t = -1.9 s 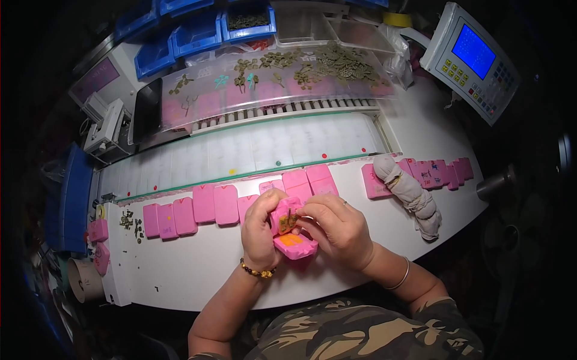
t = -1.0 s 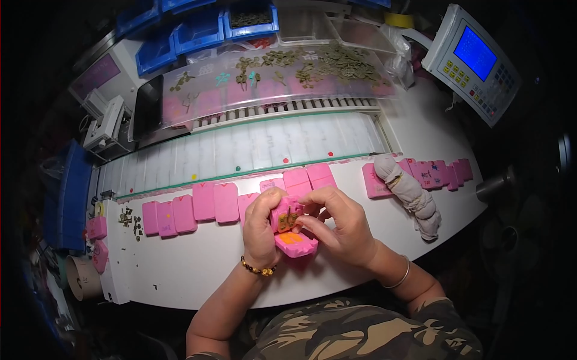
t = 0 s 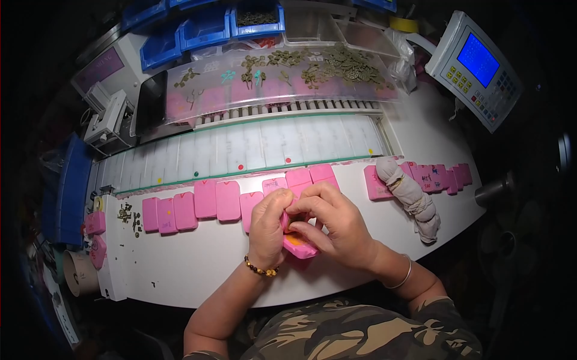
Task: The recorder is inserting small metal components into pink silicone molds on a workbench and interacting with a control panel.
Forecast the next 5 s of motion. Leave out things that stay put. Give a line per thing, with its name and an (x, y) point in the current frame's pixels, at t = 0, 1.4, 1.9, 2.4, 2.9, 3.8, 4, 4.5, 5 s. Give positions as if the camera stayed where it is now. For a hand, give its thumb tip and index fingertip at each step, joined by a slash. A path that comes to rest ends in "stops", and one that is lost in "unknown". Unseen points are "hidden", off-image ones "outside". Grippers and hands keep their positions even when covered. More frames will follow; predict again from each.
pink hinged silicone mold with orange cavity: (295, 239) (290, 227) (304, 240) (305, 245) (306, 238) (304, 242) stops
small olive-green branched casting: hidden hidden (331, 197) (323, 212) (321, 199) (324, 197) (325, 199) (315, 204) (310, 203)
small orange and pink mold insert: hidden hidden (329, 201) (322, 220) (321, 206) (325, 205) (328, 206) (322, 211) hidden
left hand: (282, 193)/(294, 207) (274, 187)/(288, 197) (312, 203)/(307, 187) (312, 211)/(311, 209) (302, 201)/(302, 197) (306, 201)/(309, 196) (312, 205)/(312, 195) (312, 209)/(309, 208) (306, 205)/(306, 204)
right hand: (298, 226)/(298, 213) (297, 243)/(298, 233) (340, 188)/(338, 180) (335, 195)/(330, 185) (339, 191)/(336, 193) (341, 184)/(336, 192) (337, 190)/(337, 193) (326, 201)/(332, 195) (350, 185)/(352, 187)

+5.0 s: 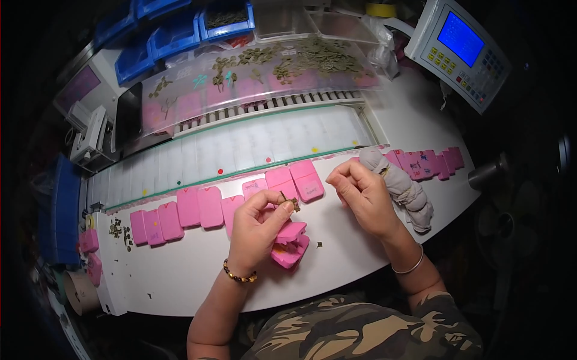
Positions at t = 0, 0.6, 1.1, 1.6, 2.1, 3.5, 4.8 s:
pink hinged silicone mold with orange cavity: (289, 244) (291, 256) (296, 258) (294, 253) (289, 253) stops
small olive-green branched casting: (291, 202) (305, 221) (309, 224) (302, 217) (306, 195) (301, 195) (309, 142)
small orange and pink mold insert: hidden hidden hidden (324, 199) (335, 179) (337, 179) (344, 130)
left hand: (287, 205)/(287, 203) (302, 221)/(303, 223) (307, 227)/(305, 227) (303, 218)/(301, 216) (287, 205)/(300, 200) (290, 210)/(301, 205) (292, 212)/(301, 207)
right hand: (332, 180)/(335, 182) (314, 212)/(310, 206) (320, 192)/(324, 195) (303, 205)/(303, 206) (313, 178)/(311, 184) (314, 178)/(309, 181) (319, 126)/(319, 132)

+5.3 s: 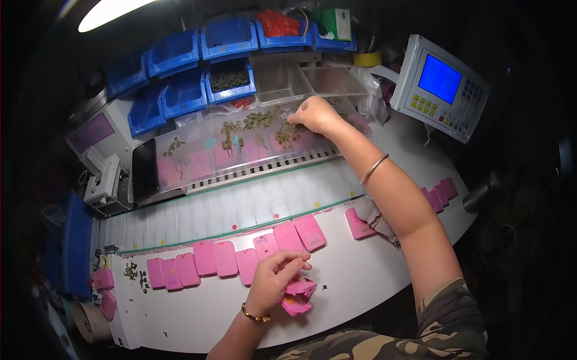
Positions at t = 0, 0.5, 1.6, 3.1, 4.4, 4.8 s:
pink hinged silicone mold with orange cavity: (298, 295) (286, 285) (272, 258) (281, 270) (255, 274) (236, 254)
small orange and pink mold insert: (330, 174) (321, 160) hidden (305, 238) stops
white cloth powder bundle: (377, 219) (377, 219) (377, 219) (369, 232) (323, 286) (357, 226)
left hand: (299, 261)/(305, 256) (277, 249)/(287, 249) (255, 238)/(287, 240) (258, 236)/(293, 234) (212, 260)/(233, 224) (200, 229)/(222, 213)
right hand: (288, 120)/(300, 121) (309, 167)/(303, 163) (295, 276)/(274, 268) (355, 245)/(342, 222) (318, 300)/(290, 282) (345, 233)/(324, 210)

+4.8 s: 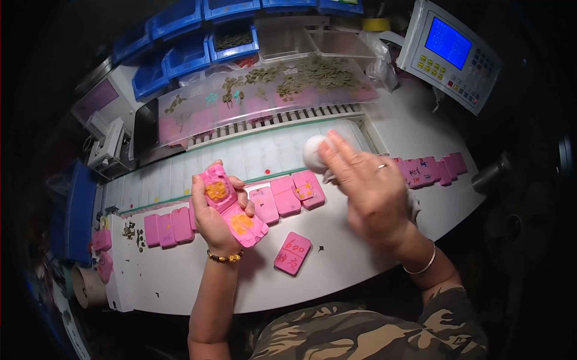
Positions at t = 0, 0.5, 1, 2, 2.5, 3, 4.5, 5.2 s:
pink hinged silicone mold with orange cavity: (230, 205) (227, 211) (245, 216) (250, 221) (259, 224) (269, 228) (288, 201) (284, 204)
small orange and pink mold insert: (304, 190) (304, 190) (305, 191) (364, 161) (358, 153) (266, 206) (282, 197) (279, 203)
white cloth powder bundle: (356, 175) (365, 178) (386, 183) stops
left hand: (194, 177)/(218, 162) (200, 181)/(224, 170) (215, 182)/(247, 176) (223, 185)/(253, 181) (234, 187)/(266, 188) (246, 192)/(278, 198) (276, 204)/(273, 190) (272, 206)/(273, 192)
right hand: (344, 187)/(321, 157) (363, 180)/(339, 152) (315, 200)/(316, 179) (369, 169)/(371, 164) (372, 158)/(364, 148) (286, 207)/(283, 202) (293, 196)/(293, 189) (292, 204)/(292, 194)

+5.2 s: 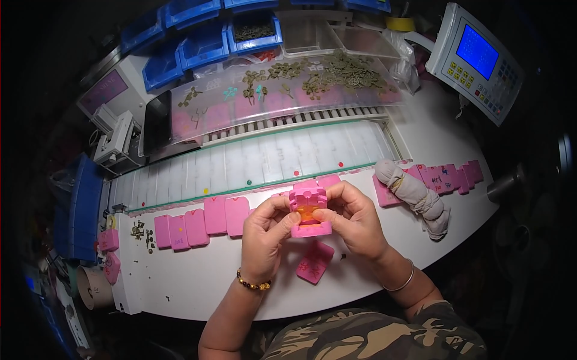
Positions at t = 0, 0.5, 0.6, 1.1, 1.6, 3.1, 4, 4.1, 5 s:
pink hinged silicone mold with orange cavity: (309, 212) (307, 214) (308, 214) (305, 214) (306, 218) (308, 221) (310, 221) (312, 221) (309, 225)
left hand: (297, 214)/(297, 200) (291, 212)/(294, 198) (291, 212)/(294, 199) (290, 212)/(294, 198) (292, 214)/(295, 204) (301, 219)/(294, 196) (304, 220)/(294, 195) stops

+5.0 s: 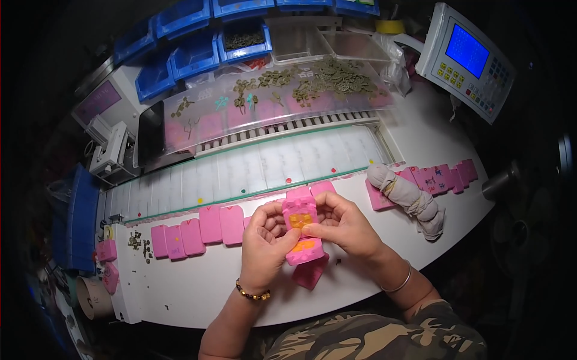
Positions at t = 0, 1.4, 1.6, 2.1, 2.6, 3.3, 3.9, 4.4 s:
right hand: (307, 229)/(303, 209) (305, 225)/(302, 208) (308, 222)/(306, 204) (317, 218)/(304, 199) (314, 217)/(306, 202) (310, 227)/(306, 211) (308, 230)/(305, 207) (304, 232)/(303, 213)

